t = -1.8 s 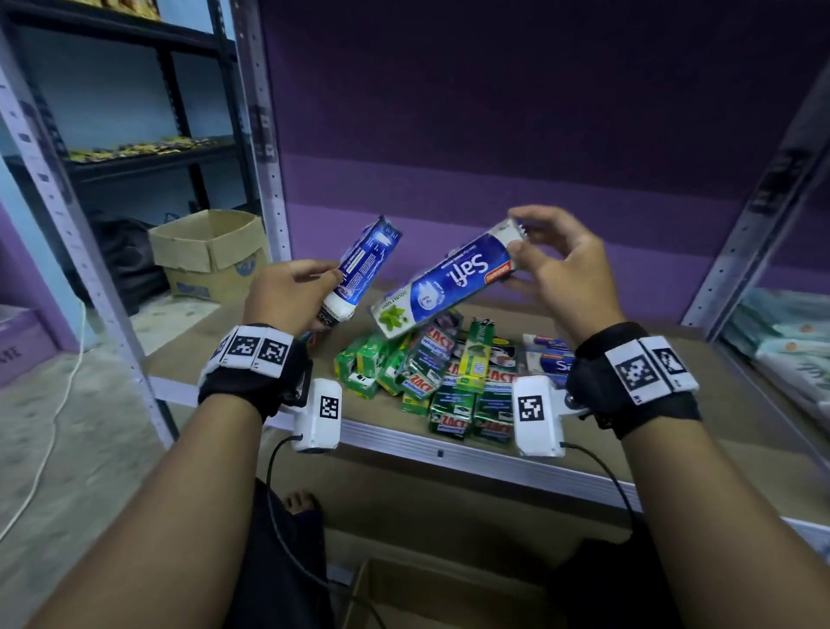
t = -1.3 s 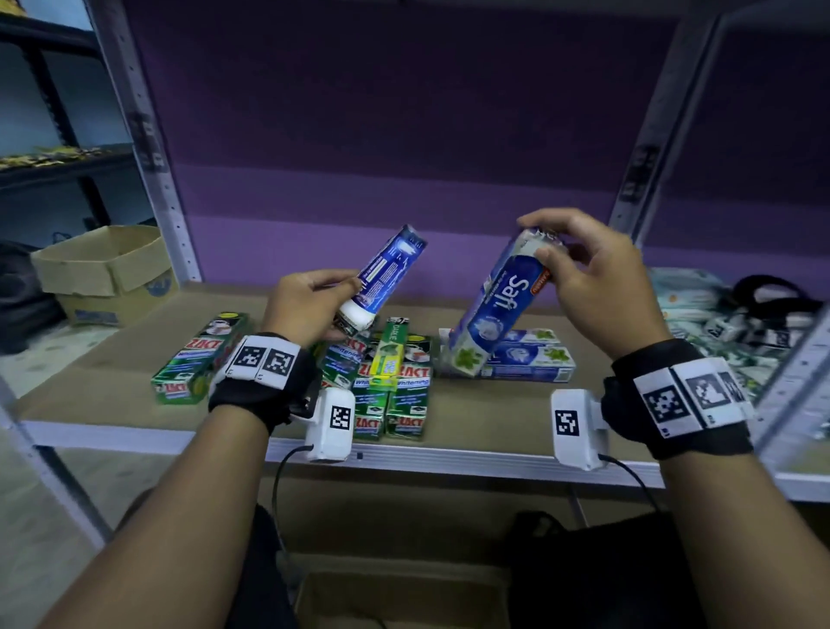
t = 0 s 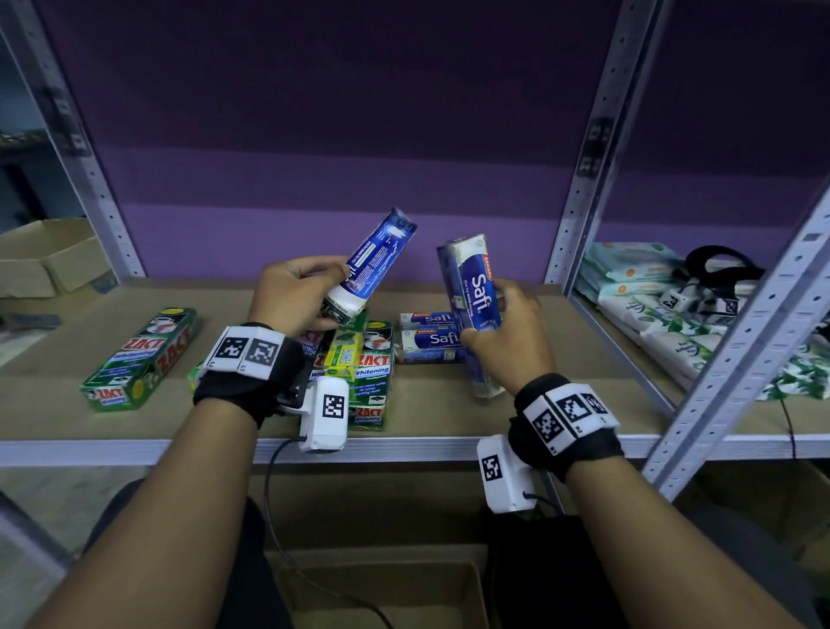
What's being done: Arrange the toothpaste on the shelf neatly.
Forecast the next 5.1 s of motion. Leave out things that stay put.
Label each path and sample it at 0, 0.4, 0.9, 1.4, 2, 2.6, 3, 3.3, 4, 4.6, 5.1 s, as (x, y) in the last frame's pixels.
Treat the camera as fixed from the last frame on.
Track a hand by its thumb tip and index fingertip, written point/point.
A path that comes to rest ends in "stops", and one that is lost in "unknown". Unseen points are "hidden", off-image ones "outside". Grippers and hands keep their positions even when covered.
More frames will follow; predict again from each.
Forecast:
blue Safi toothpaste box: (475, 311) (463, 353) (460, 370) (460, 368) (486, 366) stops
blue Safi toothpaste box: (371, 265) (361, 262) (364, 267) (367, 272) (403, 295) (442, 316) (447, 302) (443, 297) (457, 294) (481, 360) (481, 406)
left hand: (346, 263)/(351, 260) (335, 263)/(341, 260) (338, 267)/(343, 264) (342, 272)/(347, 270) (360, 279)/(367, 280) (395, 292)/(396, 288) (388, 297)/(391, 281) (380, 279)/(385, 283) (390, 321)/(384, 278) (420, 369)/(413, 340) (432, 422)/(414, 386)
right hand: (462, 332)/(487, 285) (481, 362)/(458, 327) (476, 372)/(446, 344) (479, 364)/(458, 341) (459, 332)/(486, 239) (475, 335)/(482, 292) (485, 294)/(490, 297) (491, 333)/(492, 277) (511, 324)/(511, 277) (541, 376)/(542, 345) (548, 424)/(536, 387)

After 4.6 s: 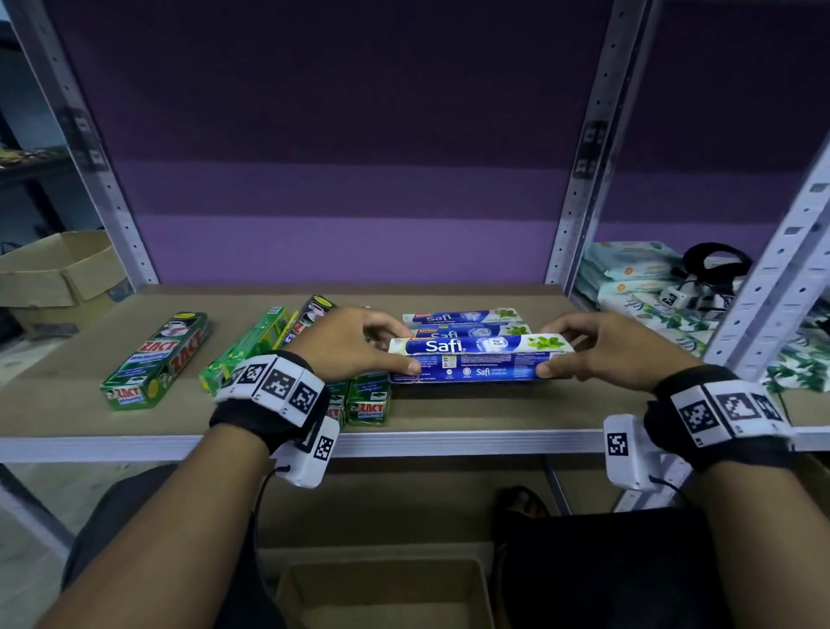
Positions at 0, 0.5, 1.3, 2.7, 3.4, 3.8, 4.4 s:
blue Safi toothpaste box: (477, 357) (478, 401) (474, 404) (475, 404) (477, 400) (477, 400) (462, 398)
left hand: (419, 365)/(412, 338) (431, 417)/(414, 383) (430, 406)/(426, 377) (434, 408)/(428, 372) (436, 404)/(430, 372) (438, 403)/(432, 372) (323, 337)/(325, 328)
right hand: (536, 371)/(537, 342) (545, 418)/(533, 383) (449, 316)/(451, 300) (465, 350)/(454, 331) (516, 427)/(466, 352) (495, 424)/(464, 353) (406, 343)/(399, 331)

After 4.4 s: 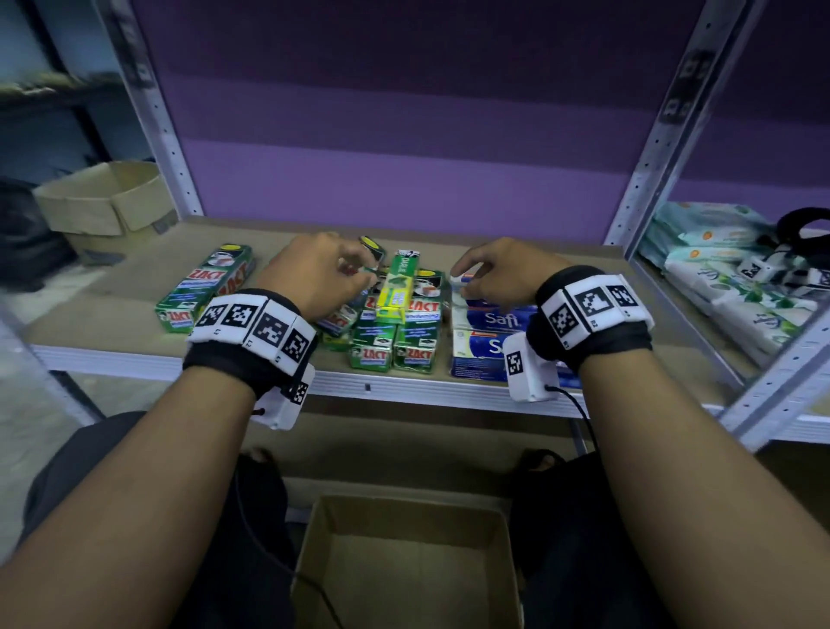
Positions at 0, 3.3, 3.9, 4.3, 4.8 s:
small green Darlie toothpaste box: hidden hidden (302, 277) (299, 279) (259, 249)
small green Darlie toothpaste box: hidden hidden (323, 292) (323, 292) (318, 310)
left hand: (374, 277)/(376, 268) (163, 257)/(179, 259) (309, 267)/(297, 254) (298, 274)/(298, 262) (250, 248)/(258, 236)
right hand: (460, 291)/(452, 278) (258, 263)/(268, 252) (375, 259)/(381, 254) (349, 270)/(364, 262) (312, 284)/(330, 280)

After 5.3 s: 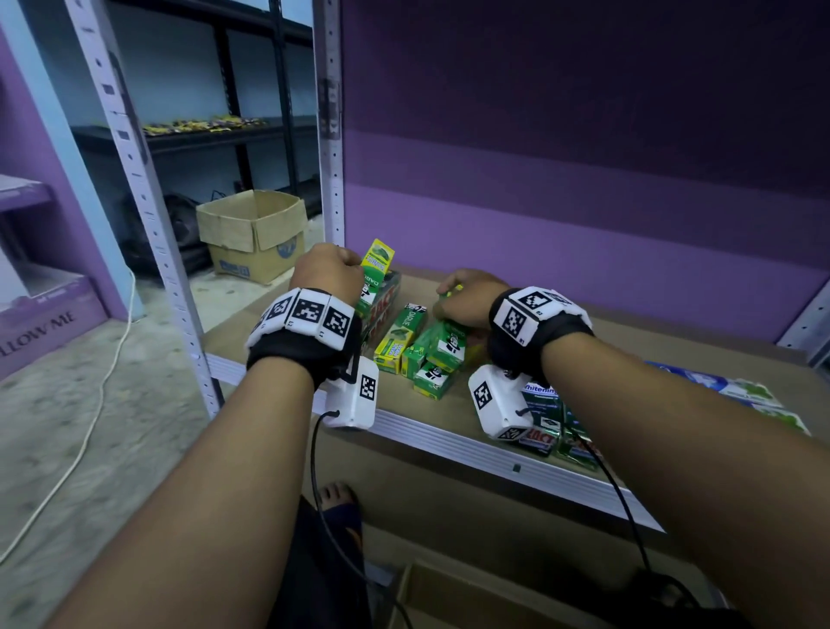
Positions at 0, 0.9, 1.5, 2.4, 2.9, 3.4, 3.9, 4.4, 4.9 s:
small green Darlie toothpaste box: (372, 272) (359, 280) (353, 285) (353, 285) (353, 285) (353, 285) (374, 268) (367, 272) (368, 273)
small green Darlie toothpaste box: (449, 338) (392, 331) (391, 334) stops
small green Darlie toothpaste box: (436, 374) (436, 374) (436, 374) (470, 353) (437, 298) (418, 298) (397, 303) stops
small green Darlie toothpaste box: (500, 384) (500, 384) (500, 384) (500, 384) (497, 390) (491, 394) (477, 393) (428, 340) (403, 336)
small green Darlie toothpaste box: (421, 350) (421, 350) (421, 350) (421, 350) (421, 350) (421, 350) (421, 350) (421, 350) (400, 361)
left hand: (357, 267)/(365, 261) (334, 272)/(352, 270) (448, 327)/(454, 325) (458, 370)/(448, 354) (438, 317)/(429, 299) (410, 305)/(403, 291) (388, 270)/(380, 258) (364, 286)/(366, 274) (361, 284)/(366, 272)
right hand: (433, 310)/(438, 301) (411, 307)/(413, 304) (532, 312)/(530, 317) (519, 347)/(514, 344) (495, 363)/(515, 361) (482, 371)/(481, 361) (454, 375)/(469, 359) (416, 320)/(430, 312) (407, 311)/(406, 306)

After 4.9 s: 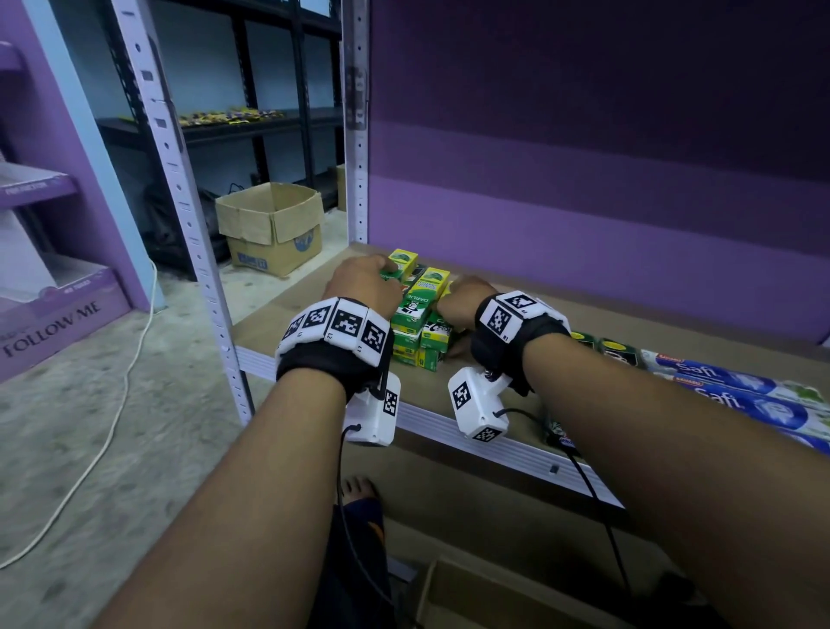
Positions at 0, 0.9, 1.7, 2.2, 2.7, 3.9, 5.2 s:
green Zact toothpaste box: (591, 418) (591, 418) (593, 399) (569, 404) (559, 408) (573, 403) (578, 357)
green Zact toothpaste box: (653, 427) (653, 427) (653, 427) (659, 412) (618, 393) (571, 365) (577, 327)
small green Darlie toothpaste box: (399, 266) (388, 278) stops
small green Darlie toothpaste box: (437, 331) hidden (449, 310) stops
left hand: (393, 278)/(397, 265) (527, 308)/(520, 288) (587, 361)/(596, 342) (540, 357)/(524, 335) (504, 381)/(506, 340) (513, 394)/(485, 340) (534, 351)/(500, 329)
right hand: (438, 306)/(436, 300) (605, 313)/(589, 306) (675, 367)/(661, 365) (624, 377)/(637, 377) (578, 375)/(592, 355) (574, 371)/(558, 350) (610, 374)/(590, 335)

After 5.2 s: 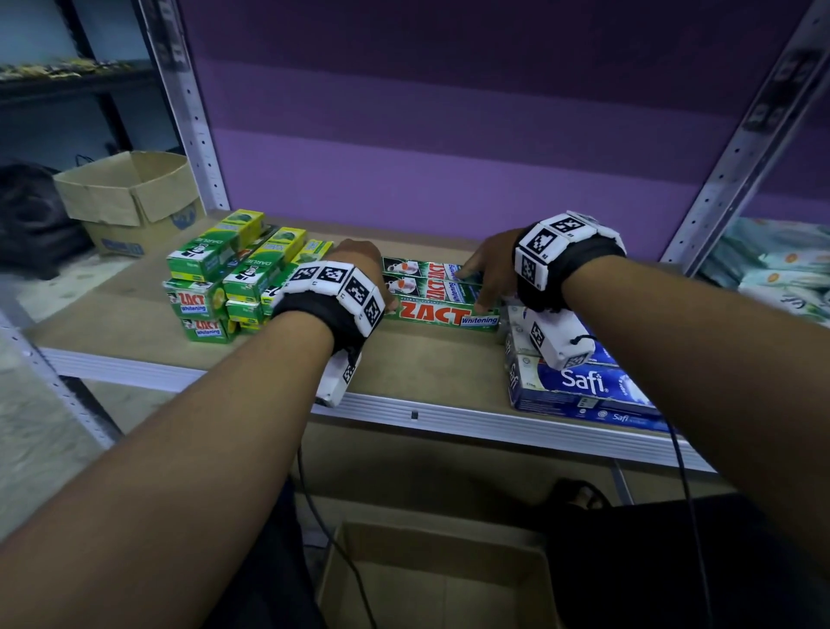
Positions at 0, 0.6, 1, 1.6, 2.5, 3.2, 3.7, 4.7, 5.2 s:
green Zact toothpaste box: (210, 285) (210, 285) (210, 285) (210, 285) (210, 285) (210, 285) (200, 262) (220, 161) (305, 182)
green Zact toothpaste box: (441, 302) (429, 303) (401, 300) stops
green Zact toothpaste box: (438, 272) (430, 271) (397, 269) stops
small green Darlie toothpaste box: (217, 244) (217, 244) (216, 242) (216, 239) (163, 299) hidden hidden hidden hidden
left hand: (402, 303)/(370, 284) (382, 261)/(369, 249) (271, 215)/(277, 200) (213, 237)/(202, 232) (160, 304)/(151, 301) (190, 259)/(182, 271) (196, 267)/(185, 275) (209, 220)/(217, 207) (297, 208)/(299, 200)
right hand: (473, 314)/(459, 279) (470, 302)/(460, 274) (400, 288)/(391, 271) (303, 277)/(275, 247) (304, 282)/(265, 249) (303, 284)/(265, 250) (298, 287)/(267, 250) (262, 169)/(292, 166) (329, 190)/(333, 155)

